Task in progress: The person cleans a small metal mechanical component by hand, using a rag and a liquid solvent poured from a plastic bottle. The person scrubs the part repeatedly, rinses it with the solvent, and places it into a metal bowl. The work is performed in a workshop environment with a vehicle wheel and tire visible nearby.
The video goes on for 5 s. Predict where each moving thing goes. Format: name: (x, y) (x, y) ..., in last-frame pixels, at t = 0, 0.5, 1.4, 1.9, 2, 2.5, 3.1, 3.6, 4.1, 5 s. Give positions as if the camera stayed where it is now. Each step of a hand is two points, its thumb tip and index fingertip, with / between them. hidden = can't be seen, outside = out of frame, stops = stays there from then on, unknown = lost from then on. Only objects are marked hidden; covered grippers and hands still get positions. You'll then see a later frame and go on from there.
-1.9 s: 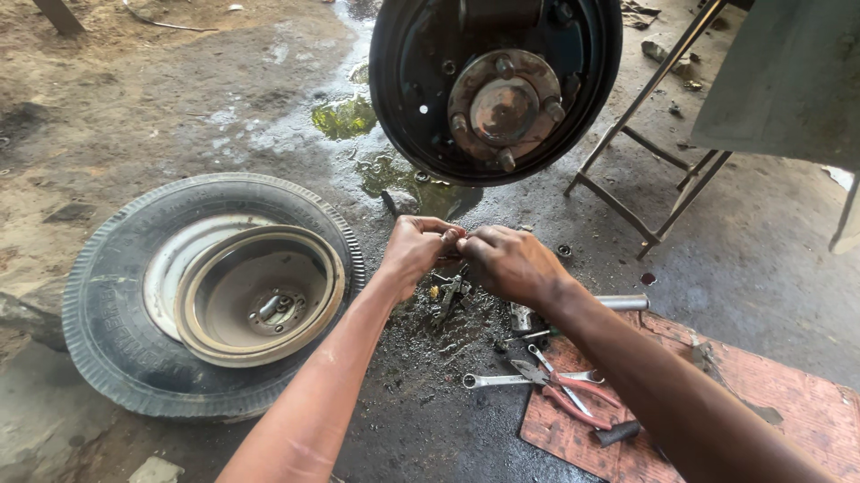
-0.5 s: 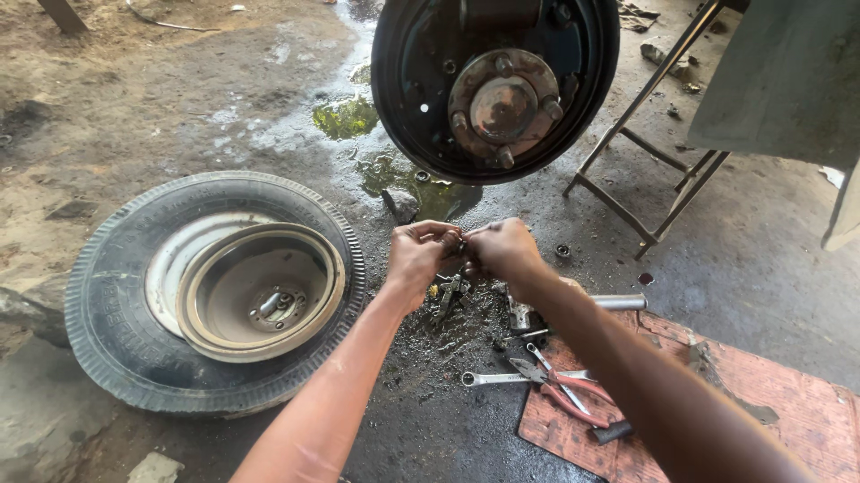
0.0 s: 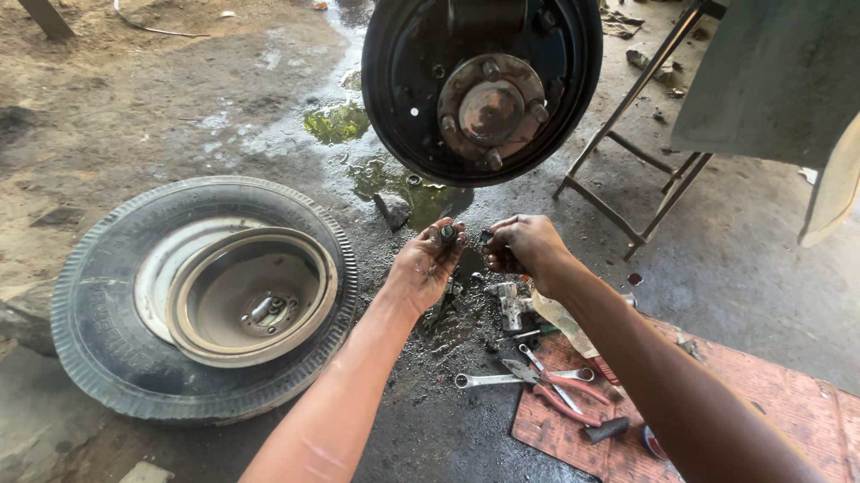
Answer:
small cylindrical metal piston: (447, 235) (463, 227) (471, 245) (472, 236) (473, 237) (464, 254) (482, 248) (536, 254) (579, 271) (597, 272)
small black rubber seal: (486, 237) (497, 247) (495, 242) (502, 222) (494, 225) hidden hidden hidden hidden hidden
left hand: (441, 244)/(450, 218) (450, 226)/(463, 211) (470, 222)/(473, 251) (463, 217)/(473, 234) (465, 226)/(485, 227) (461, 250)/(474, 235) (478, 254)/(495, 244) (523, 265)/(537, 256) (565, 284)/(575, 260) (587, 282)/(597, 273)
right hand: (496, 236)/(491, 235) (503, 253)/(502, 248) (497, 251)/(490, 244) (511, 226)/(503, 223) (503, 228)/(496, 221) (474, 233)/(474, 239) (495, 226)/(501, 236) (548, 236)/(555, 245) (597, 252)/(604, 260) (628, 256)/(633, 265)

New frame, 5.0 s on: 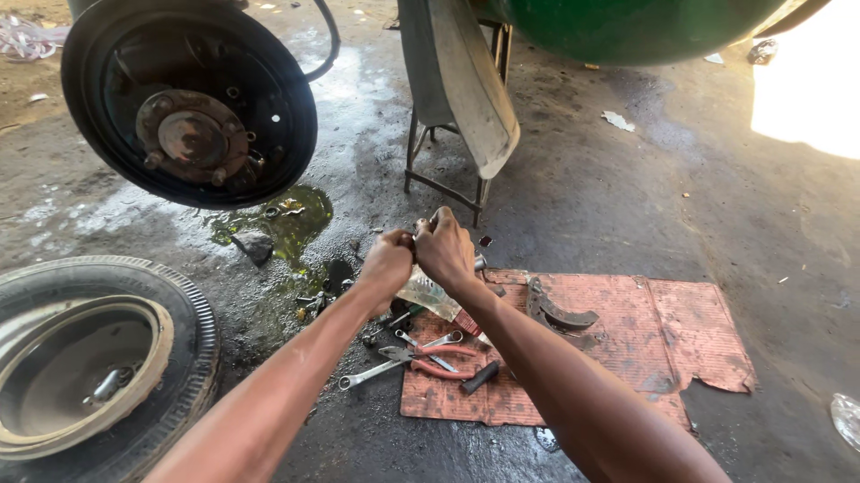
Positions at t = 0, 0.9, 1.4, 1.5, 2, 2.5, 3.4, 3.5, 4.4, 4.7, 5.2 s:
small cylindrical metal piston: (411, 243) (398, 252) (380, 252) (373, 250) (366, 255) (366, 261) (311, 262) (310, 263) (299, 265) (290, 256) (303, 280)
left hand: (405, 254)/(418, 244) (384, 271)/(397, 252) (373, 276)/(377, 251) (367, 265)/(369, 239) (358, 258)/(373, 255) (353, 267)/(374, 256) (309, 272)/(319, 253) (306, 272)/(316, 252) (296, 264)/(310, 262) (283, 254)/(293, 250) (292, 267)/(305, 283)
right hand: (428, 221)/(438, 227) (408, 231)/(414, 240) (388, 235)/(395, 243) (380, 233)/(393, 238) (374, 234)/(386, 237) (363, 231)/(378, 238) (321, 250)/(314, 240) (316, 251)/(311, 245) (303, 252)/(304, 248) (305, 260)/(303, 256) (318, 275)/(318, 268)

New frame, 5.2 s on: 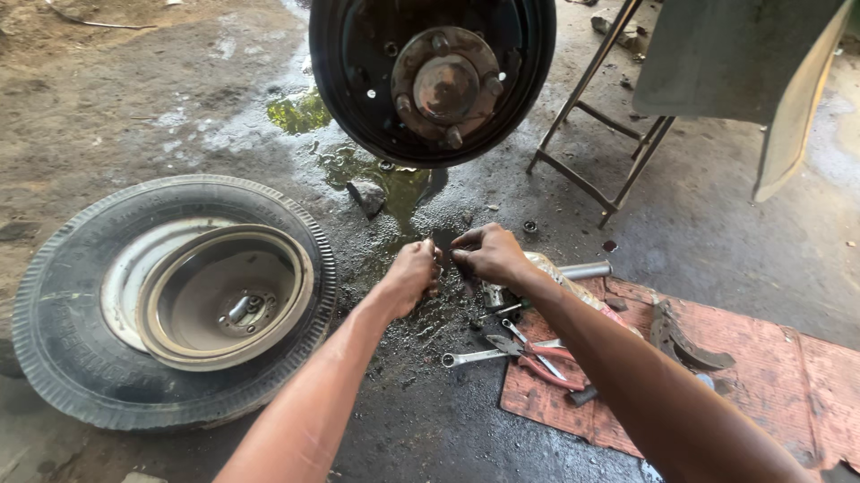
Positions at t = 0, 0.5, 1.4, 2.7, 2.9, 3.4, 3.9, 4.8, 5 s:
small cylindrical metal piston: (437, 256) (434, 266) (430, 282) (412, 285) stops
clear plastic bottle with red label and orange cap: (570, 293) (561, 297) (545, 246) (541, 221) (541, 217) (536, 219) (530, 221) stops
left hand: (427, 240)/(439, 260) (442, 257)/(440, 269) (437, 296)/(445, 272) (405, 276)/(425, 266) (412, 278)/(429, 264) (406, 280)/(421, 256) (397, 270)/(416, 260) stops
right hand: (454, 255)/(451, 247) (530, 300)/(562, 267) (497, 255)/(497, 250) (476, 235)/(493, 248) (474, 235)/(489, 247) (469, 236)/(486, 249) (459, 236)/(479, 252) stops

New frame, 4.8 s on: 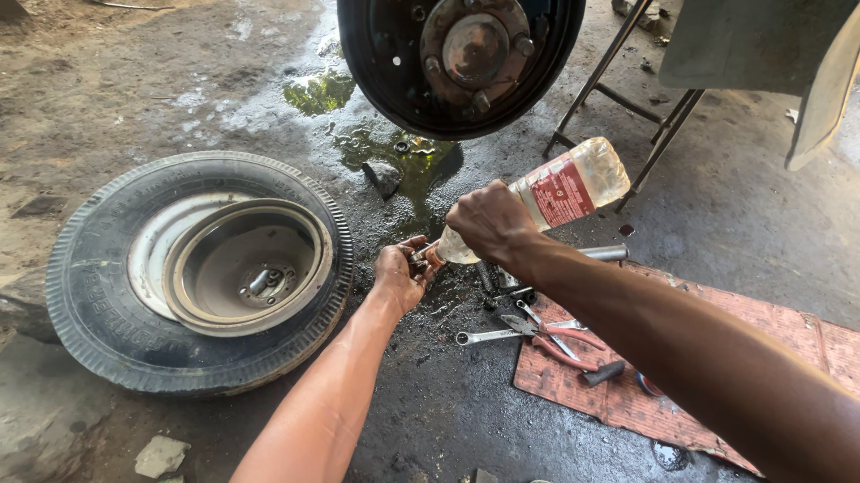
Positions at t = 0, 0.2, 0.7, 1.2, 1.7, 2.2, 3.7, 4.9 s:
small cylindrical metal piston: (418, 260) (418, 260) (417, 254) (417, 255) (421, 251) (425, 248) (448, 261) (436, 229)
clear plastic bottle with red label and orange cap: (539, 199) (538, 197) (541, 196) (540, 198) (519, 207) (564, 170) (551, 184) (551, 184)
green-handled screwdriver: (532, 284) (532, 284) (532, 284) (532, 284) (532, 284) (532, 284) hidden (486, 233)
left hand: (406, 253)/(422, 240) (407, 253)/(425, 241) (407, 250)/(425, 248) (411, 238)/(436, 242) (418, 204)/(433, 220) (415, 215)/(422, 227) (458, 263)/(453, 252) (440, 227)/(441, 237)
right hand: (471, 214)/(489, 228) (471, 210)/(487, 226) (475, 209)/(492, 222) (472, 208)/(489, 222) (512, 212)/(511, 190) (550, 177)/(583, 150) (477, 259)/(468, 262) (479, 230)/(481, 240)

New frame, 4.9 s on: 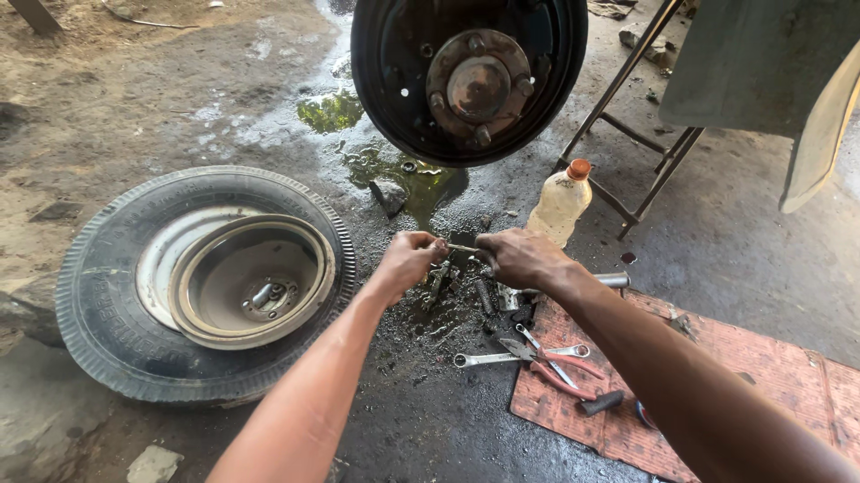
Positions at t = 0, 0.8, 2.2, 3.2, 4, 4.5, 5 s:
small cylindrical metal piston: (441, 247) (450, 265) (454, 254) stops
green-handled screwdriver: (490, 254) (523, 202) (517, 216) (516, 215) (503, 217) (513, 214) (510, 209)
left hand: (445, 245)/(446, 255) (444, 252)/(457, 254) (444, 244)/(462, 242) stops
right hand: (483, 250)/(485, 260) (490, 230)/(488, 224) (469, 235)/(472, 235) (476, 236)/(478, 236) (468, 246)/(470, 244) (470, 240)/(475, 238) (467, 237)/(474, 236)

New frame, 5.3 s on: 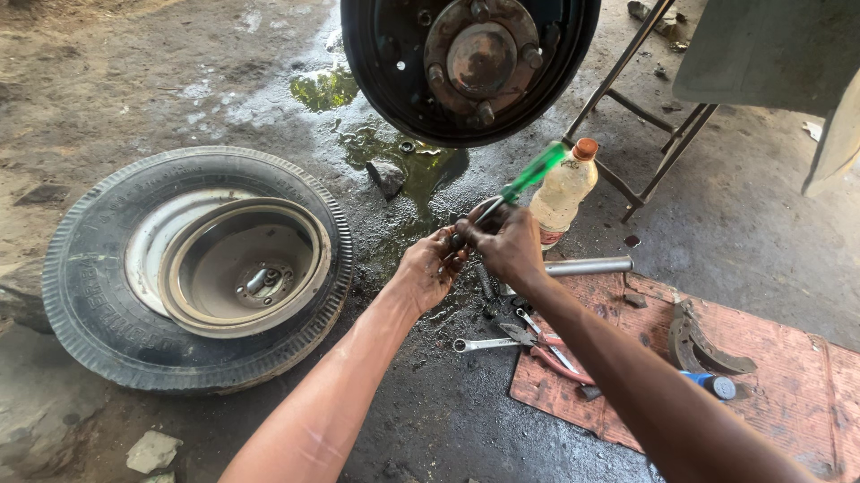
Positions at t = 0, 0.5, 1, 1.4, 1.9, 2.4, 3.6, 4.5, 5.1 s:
small cylindrical metal piston: (454, 243) (458, 247) (449, 241) (450, 238) (450, 233) (451, 235) (423, 250) (442, 252) (450, 250)
green-handled screwdriver: (507, 196) (509, 195) (520, 204) (515, 203) (522, 199) (516, 199) hidden (498, 306) (498, 306)
left hand: (444, 241)/(459, 232) (447, 242)/(465, 233) (443, 238)/(448, 232) (440, 241)/(446, 232) (441, 230)/(447, 222) (440, 245)/(447, 225) (421, 250)/(429, 239) (434, 254)/(445, 236) (444, 252)/(453, 240)
right hand: (464, 226)/(471, 225) (469, 222)/(474, 224) (473, 227)/(478, 226) (467, 231)/(471, 228) (473, 217)/(477, 220) (464, 221)/(470, 220) (493, 276)/(489, 281) (476, 256)/(463, 244) (469, 248)/(462, 245)

